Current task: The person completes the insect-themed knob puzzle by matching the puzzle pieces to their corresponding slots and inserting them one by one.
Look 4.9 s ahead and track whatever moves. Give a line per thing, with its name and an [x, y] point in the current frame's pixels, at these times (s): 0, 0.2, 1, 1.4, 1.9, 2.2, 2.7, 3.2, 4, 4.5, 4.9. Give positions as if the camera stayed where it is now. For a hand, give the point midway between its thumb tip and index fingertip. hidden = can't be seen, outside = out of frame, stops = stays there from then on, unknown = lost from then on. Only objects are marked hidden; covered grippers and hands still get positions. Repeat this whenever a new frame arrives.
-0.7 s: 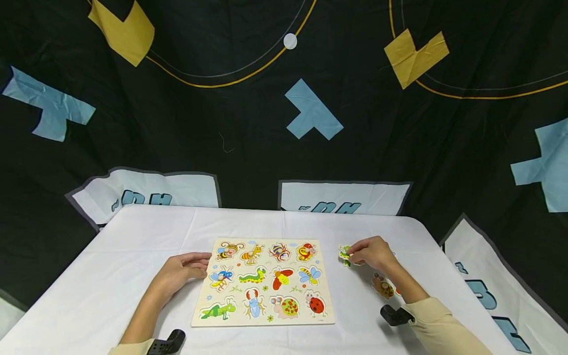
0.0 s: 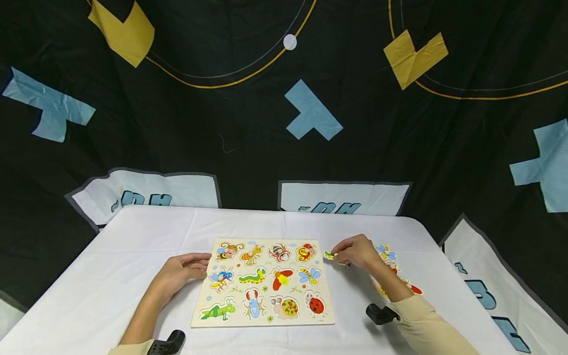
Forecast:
green caterpillar puzzle piece: [333, 257] [327, 257] [306, 259] [295, 263] [276, 267] [265, 270] [257, 272] [249, 276] stops
right hand: [327, 255] [322, 255] [302, 257] [289, 261] [271, 265] [262, 268] [253, 270] [246, 273] [243, 277] stops

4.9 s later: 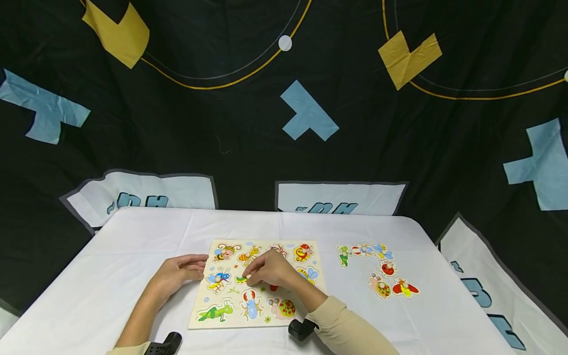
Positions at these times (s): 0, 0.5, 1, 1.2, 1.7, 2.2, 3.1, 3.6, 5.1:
right hand: [241, 279] [241, 279] [241, 274] [247, 270] [269, 261] [293, 258] [337, 256] [359, 258] [393, 281]

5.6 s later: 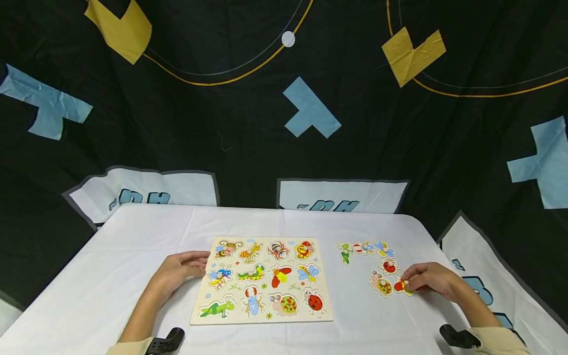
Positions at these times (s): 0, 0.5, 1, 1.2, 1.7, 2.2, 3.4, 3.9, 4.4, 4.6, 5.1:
red and yellow firefly puzzle piece: [405, 286] [405, 286] [404, 286] [405, 285] [404, 285] [405, 282] [387, 275] [373, 272] [358, 271] [354, 270] [339, 271]
right hand: [396, 281] [396, 282] [396, 281] [396, 281] [397, 281] [397, 278] [379, 270] [365, 268] [351, 267] [346, 266] [332, 266]

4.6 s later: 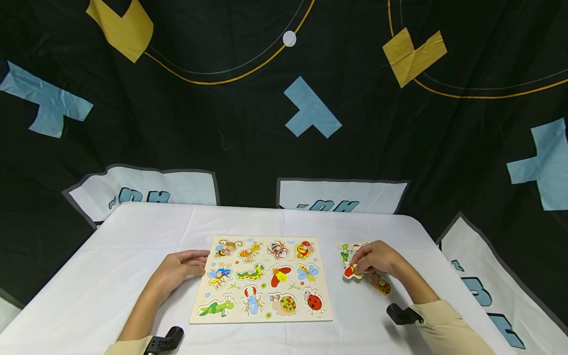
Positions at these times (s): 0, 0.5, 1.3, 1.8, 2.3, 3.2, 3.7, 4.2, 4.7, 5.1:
red and yellow firefly puzzle piece: [354, 270] [339, 271] [317, 271] [304, 274] [294, 275] [280, 276] stops
right hand: [346, 266] [332, 266] [310, 265] [298, 268] [288, 269] [274, 270] stops

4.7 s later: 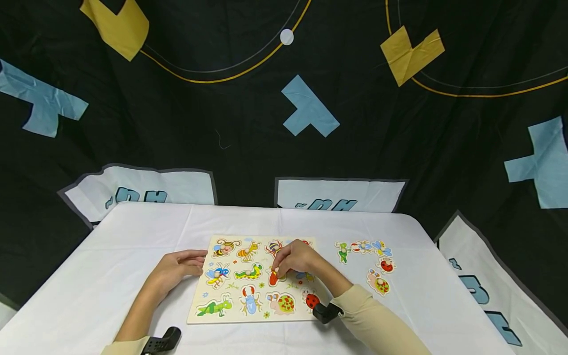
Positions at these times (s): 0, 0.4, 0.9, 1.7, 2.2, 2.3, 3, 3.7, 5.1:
right hand: [269, 271] [269, 272] [269, 272] [269, 271] [273, 269] [275, 267] [301, 253] [333, 242] [369, 241]

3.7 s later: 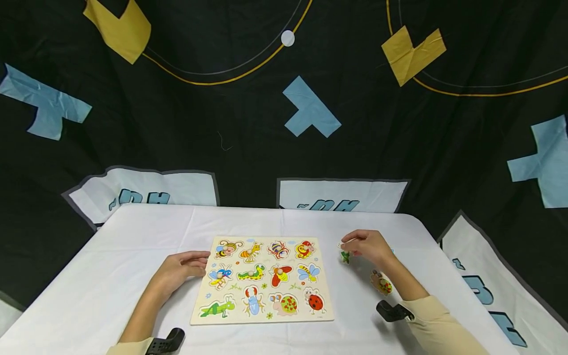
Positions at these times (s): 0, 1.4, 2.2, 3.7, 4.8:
right hand: [335, 242] [371, 241] [375, 248] stops

